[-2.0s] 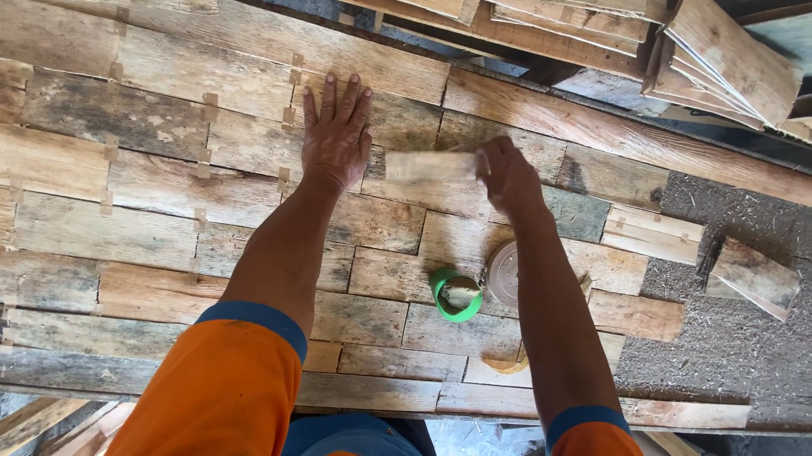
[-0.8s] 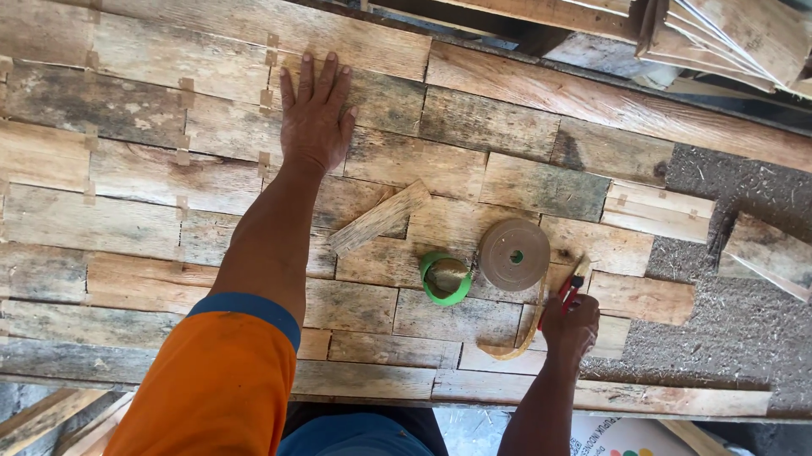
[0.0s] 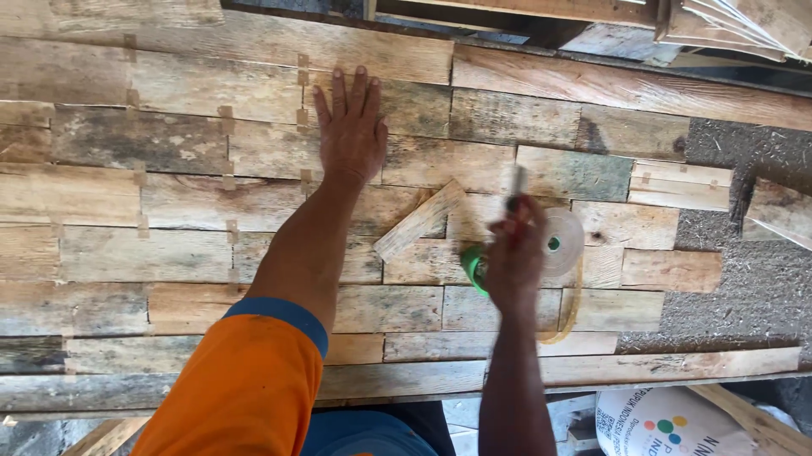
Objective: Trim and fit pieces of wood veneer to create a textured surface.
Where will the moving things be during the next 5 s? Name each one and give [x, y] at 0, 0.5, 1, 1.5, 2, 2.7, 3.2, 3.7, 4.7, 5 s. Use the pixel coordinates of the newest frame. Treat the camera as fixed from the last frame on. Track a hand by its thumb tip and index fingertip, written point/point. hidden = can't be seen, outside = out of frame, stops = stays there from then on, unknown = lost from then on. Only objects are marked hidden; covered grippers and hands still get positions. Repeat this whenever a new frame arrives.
red utility knife: [514, 203] [391, 107] [384, 105] [382, 110] [381, 108] [390, 111] [384, 106] stops
right hand: [509, 221]/[531, 196] [398, 134]/[410, 94] [381, 128]/[403, 98] [378, 129]/[402, 97] [381, 130]/[398, 99] [403, 138]/[403, 102] [404, 132]/[402, 96] [400, 125]/[400, 94] [401, 134]/[398, 99] [400, 135]/[400, 101]

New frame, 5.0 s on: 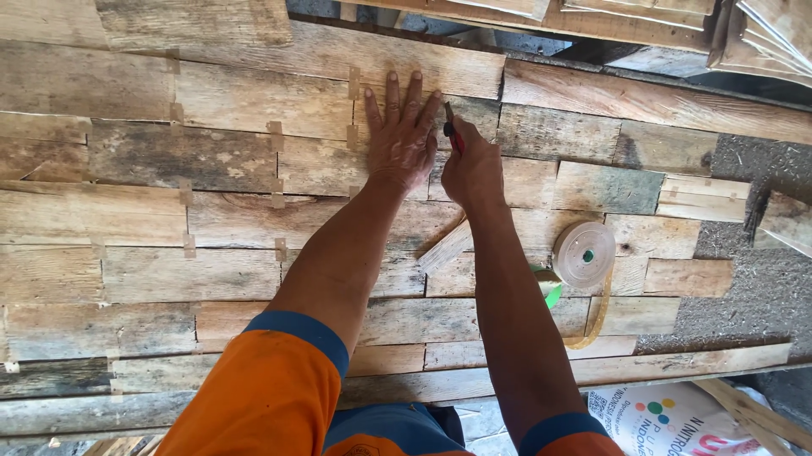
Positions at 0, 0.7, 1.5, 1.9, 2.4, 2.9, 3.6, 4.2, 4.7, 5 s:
red utility knife: [452, 130] [452, 135] [449, 147] [449, 148] [449, 153] [455, 123] [450, 122] [449, 125] [447, 129] [447, 138]
right hand: [457, 150]/[458, 115] [457, 155]/[456, 122] [454, 169]/[454, 134] [452, 172]/[455, 139] [456, 182]/[457, 147] [457, 145]/[463, 109] [454, 142]/[458, 109] [452, 144]/[454, 113] [450, 152]/[449, 121] [451, 154]/[450, 122]

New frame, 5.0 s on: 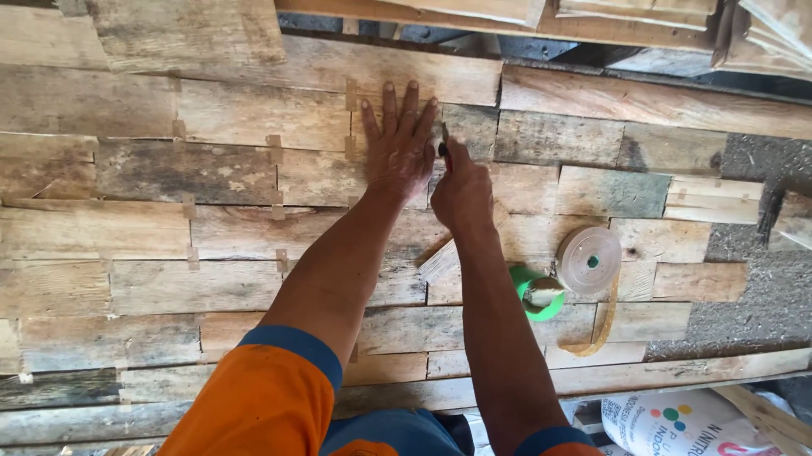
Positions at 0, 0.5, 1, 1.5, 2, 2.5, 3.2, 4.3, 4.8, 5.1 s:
red utility knife: [445, 149] [445, 158] [458, 158] [597, 190] [574, 165] [566, 159] [556, 158] [558, 167] [570, 166] [567, 149]
left hand: [430, 143]/[434, 98] [432, 143]/[435, 98] [437, 143]/[439, 98] [451, 139]/[444, 97] [494, 165]/[502, 121] [537, 165]/[555, 127] [542, 168]/[554, 129] [544, 158]/[551, 118] stops
right hand: [450, 166]/[448, 134] [447, 180]/[450, 146] [459, 190]/[467, 147] [589, 215]/[612, 176] [569, 188]/[585, 154] [559, 184]/[579, 148] [553, 181]/[569, 145] [556, 188]/[561, 155] [568, 190]/[579, 154] [563, 173]/[578, 136]

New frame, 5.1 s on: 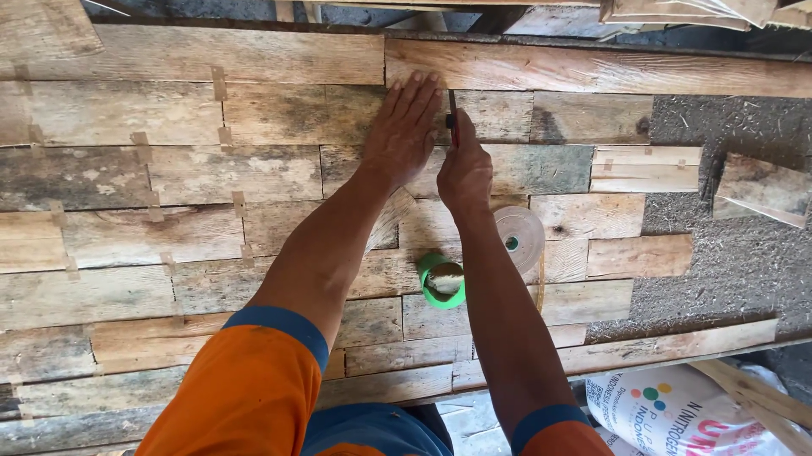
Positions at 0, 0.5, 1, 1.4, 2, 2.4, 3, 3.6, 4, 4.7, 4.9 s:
red utility knife: [453, 123] [449, 120] [447, 126] [448, 141] [501, 164] [502, 237] [411, 168] [369, 116] [380, 100] [409, 204] [404, 201]
left hand: [434, 132]/[438, 86] [435, 132]/[439, 86] [433, 132]/[438, 89] [434, 131]/[439, 90] [437, 132]/[439, 88] [436, 149]/[438, 104] [344, 158]/[330, 118] [347, 163]/[342, 130] stops
right hand: [454, 150]/[461, 107] [450, 146]/[457, 105] [450, 142]/[450, 114] [453, 159]/[453, 127] [495, 190]/[514, 160] [498, 254]/[498, 241] [428, 176]/[418, 165] [401, 123]/[377, 106] [405, 115]/[390, 103] [421, 214]/[420, 200] [410, 209]/[413, 193]

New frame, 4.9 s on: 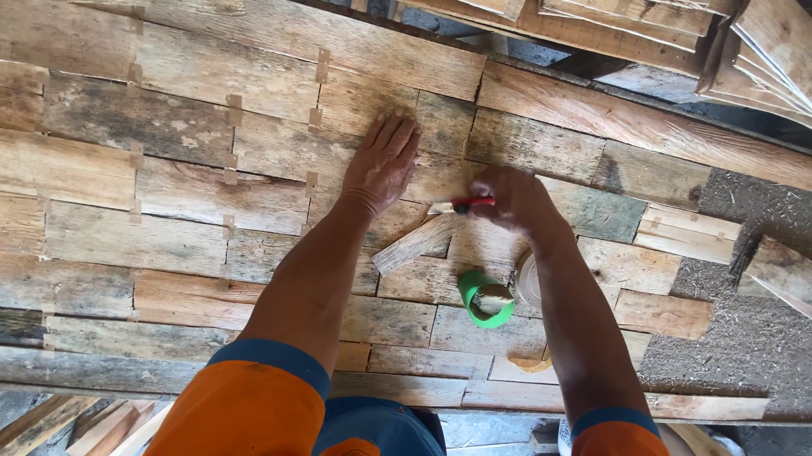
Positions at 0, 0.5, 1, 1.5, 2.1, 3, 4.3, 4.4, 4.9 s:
right hand: [467, 213]/[474, 198] [456, 119]/[459, 93] [453, 120]/[455, 102] [451, 119]/[451, 105] [452, 137]/[450, 126] [452, 124]/[447, 120] [475, 120]/[471, 104] [476, 119]/[472, 105] [466, 125]/[469, 119]

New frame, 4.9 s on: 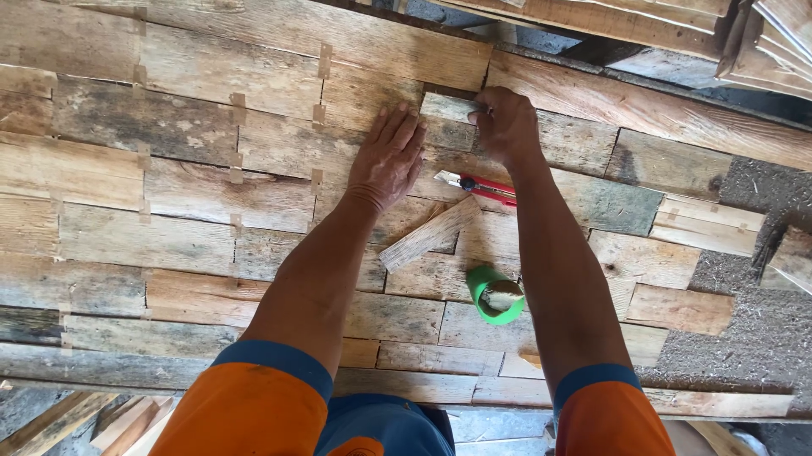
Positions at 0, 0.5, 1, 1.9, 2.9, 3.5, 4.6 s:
small grey-green veneer offcut: [449, 108] [475, 86] [445, 231] stops
small speckled veneer offcut: hidden hidden [505, 117] [508, 115] [504, 134] [495, 110] [486, 216]
right hand: [474, 119]/[477, 112] [483, 106]/[486, 106] [480, 217]/[476, 203] [513, 139]/[523, 109] [523, 143]/[526, 135] [503, 116]/[515, 109] [504, 144]/[511, 135]

